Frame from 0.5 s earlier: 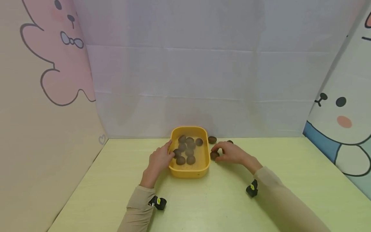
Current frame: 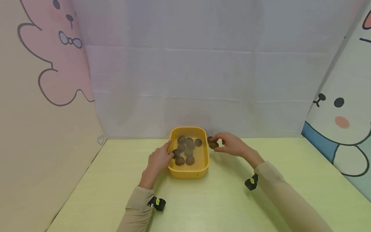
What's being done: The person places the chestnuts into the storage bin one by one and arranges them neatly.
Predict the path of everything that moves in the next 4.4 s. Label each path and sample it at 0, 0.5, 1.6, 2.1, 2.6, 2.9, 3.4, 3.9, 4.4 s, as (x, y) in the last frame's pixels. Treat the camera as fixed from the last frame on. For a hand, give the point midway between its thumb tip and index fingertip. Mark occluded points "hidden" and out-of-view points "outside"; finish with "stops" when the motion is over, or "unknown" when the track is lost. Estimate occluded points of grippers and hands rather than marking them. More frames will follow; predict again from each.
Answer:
dark brown chestnut: (213, 144) (205, 139) (199, 150) stops
right hand: (211, 146) (204, 140) (200, 146) (198, 149) (198, 142) (202, 139) (208, 134) (207, 139) (209, 140)

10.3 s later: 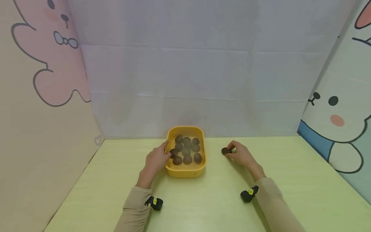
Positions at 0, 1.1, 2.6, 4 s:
dark brown chestnut: (225, 151) (225, 152) (211, 136) (199, 141)
right hand: (226, 152) (225, 152) (210, 137) (197, 143)

